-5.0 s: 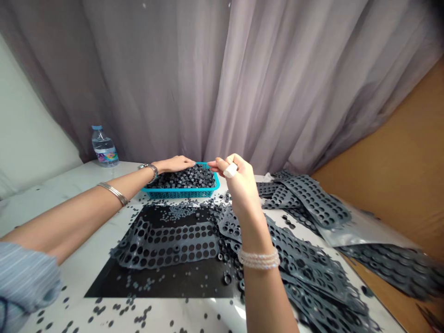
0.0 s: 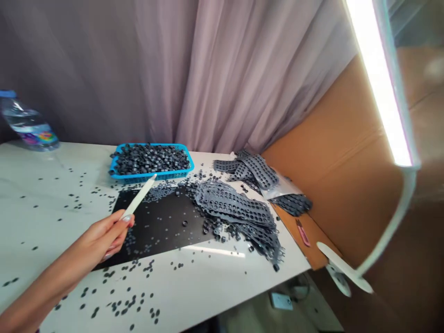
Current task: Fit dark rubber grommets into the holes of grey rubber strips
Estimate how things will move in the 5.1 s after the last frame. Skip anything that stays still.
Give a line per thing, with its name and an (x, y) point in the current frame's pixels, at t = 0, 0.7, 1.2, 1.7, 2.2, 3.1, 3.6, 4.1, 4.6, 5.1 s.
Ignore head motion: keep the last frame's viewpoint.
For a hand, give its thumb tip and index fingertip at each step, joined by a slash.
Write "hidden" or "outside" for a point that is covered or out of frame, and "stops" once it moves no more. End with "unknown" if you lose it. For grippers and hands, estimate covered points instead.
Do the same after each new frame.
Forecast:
white stick tool: (139, 197) (165, 200) (193, 200) (211, 179) (262, 182) (210, 112) (175, 225) (193, 210) (211, 209) (202, 210)
grey studded rubber strip: (259, 170) (259, 170) (259, 170) (259, 170) (257, 166) (141, 176) (90, 252) (134, 229) (114, 237) (112, 233)
left hand: (131, 217)/(131, 227) (158, 211)/(150, 222) (186, 209)/(181, 221) (209, 188)/(200, 200) (190, 169)/(196, 173) (120, 204)/(140, 186) (79, 239)/(100, 224) unknown

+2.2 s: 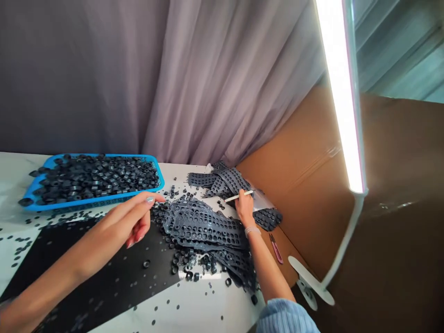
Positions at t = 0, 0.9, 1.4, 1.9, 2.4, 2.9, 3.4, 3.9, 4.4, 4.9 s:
white stick tool: (239, 196) (173, 148) (133, 269) (160, 241) (183, 244) (171, 246) (167, 290) (163, 294) (165, 295) (167, 297)
grey studded rubber strip: (234, 181) (33, 263) outside (60, 294) outside (1, 325) (1, 318) (4, 318) (2, 321) (1, 321)
left hand: (154, 200)/(163, 200) (28, 267)/(79, 221) outside unknown
right hand: (241, 197)/(240, 195) (121, 166)/(167, 158) (126, 264)/(139, 266) (153, 235)/(158, 240) (166, 231)/(159, 221) (148, 242)/(147, 237) (156, 269)/(135, 260) (155, 271)/(133, 268) (150, 270)/(138, 267) (153, 269)/(141, 268)

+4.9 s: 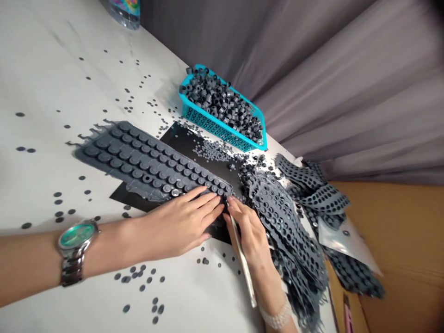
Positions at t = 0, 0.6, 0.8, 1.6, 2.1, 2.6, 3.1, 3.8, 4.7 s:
white stick tool: (242, 259) (238, 256) (237, 256) (265, 242) (243, 245) (237, 242) (260, 239) (238, 237) (242, 253)
right hand: (231, 218)/(226, 209) (228, 216)/(224, 211) (227, 217)/(221, 209) (253, 205)/(254, 191) (232, 208)/(225, 199) (229, 209)/(221, 200) (241, 202)/(238, 198) (226, 201)/(221, 196) (224, 209)/(218, 207)

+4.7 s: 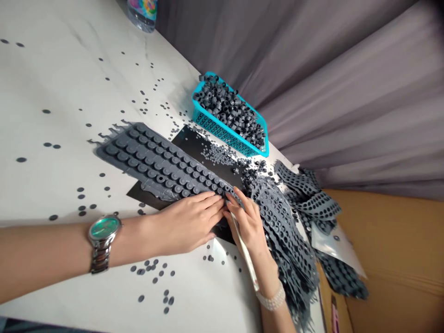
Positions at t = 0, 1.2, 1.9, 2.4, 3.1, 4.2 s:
white stick tool: (245, 252) (239, 232) (255, 239) (241, 244) (244, 229) (246, 238)
left hand: (217, 234)/(225, 208) (217, 234)/(226, 209) (217, 233)/(226, 207) (217, 234)/(224, 209) (208, 192)/(212, 181) (194, 215)/(203, 190)
right hand: (229, 210)/(224, 208) (228, 199)/(219, 194) (234, 205)/(229, 197) (225, 206)/(217, 202) (229, 196)/(225, 192) (229, 201)/(225, 196)

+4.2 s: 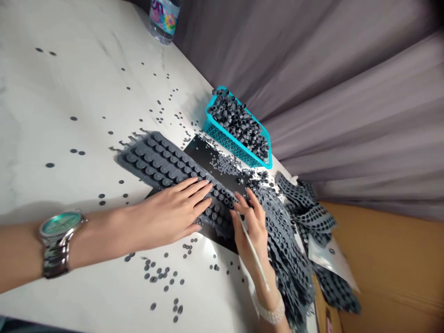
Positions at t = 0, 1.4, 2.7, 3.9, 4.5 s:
white stick tool: (253, 250) (236, 254) (261, 238) (253, 227) (236, 253)
right hand: (236, 212)/(232, 207) (223, 214)/(219, 209) (249, 208)/(248, 204) (239, 197)/(236, 194) (220, 211)/(216, 207)

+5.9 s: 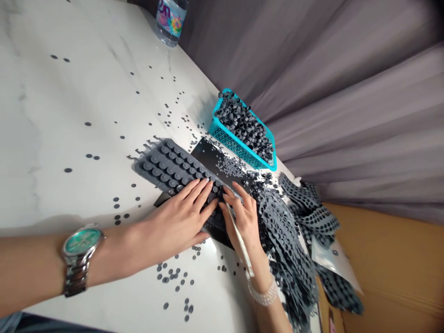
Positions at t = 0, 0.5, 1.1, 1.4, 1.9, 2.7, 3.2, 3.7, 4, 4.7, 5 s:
white stick tool: (240, 240) (237, 232) (241, 251) (232, 247) (238, 237) (248, 230) (231, 246) (251, 228) (243, 235) (235, 214) (239, 240)
right hand: (225, 203)/(221, 197) (233, 196)/(228, 192) (223, 211)/(220, 205) (228, 206)/(222, 202) (224, 201)/(221, 196) (233, 198)/(230, 194) (220, 207)/(213, 202) (240, 202)/(239, 195) (226, 199)/(222, 194) (228, 187)/(223, 185) (222, 201)/(216, 196)

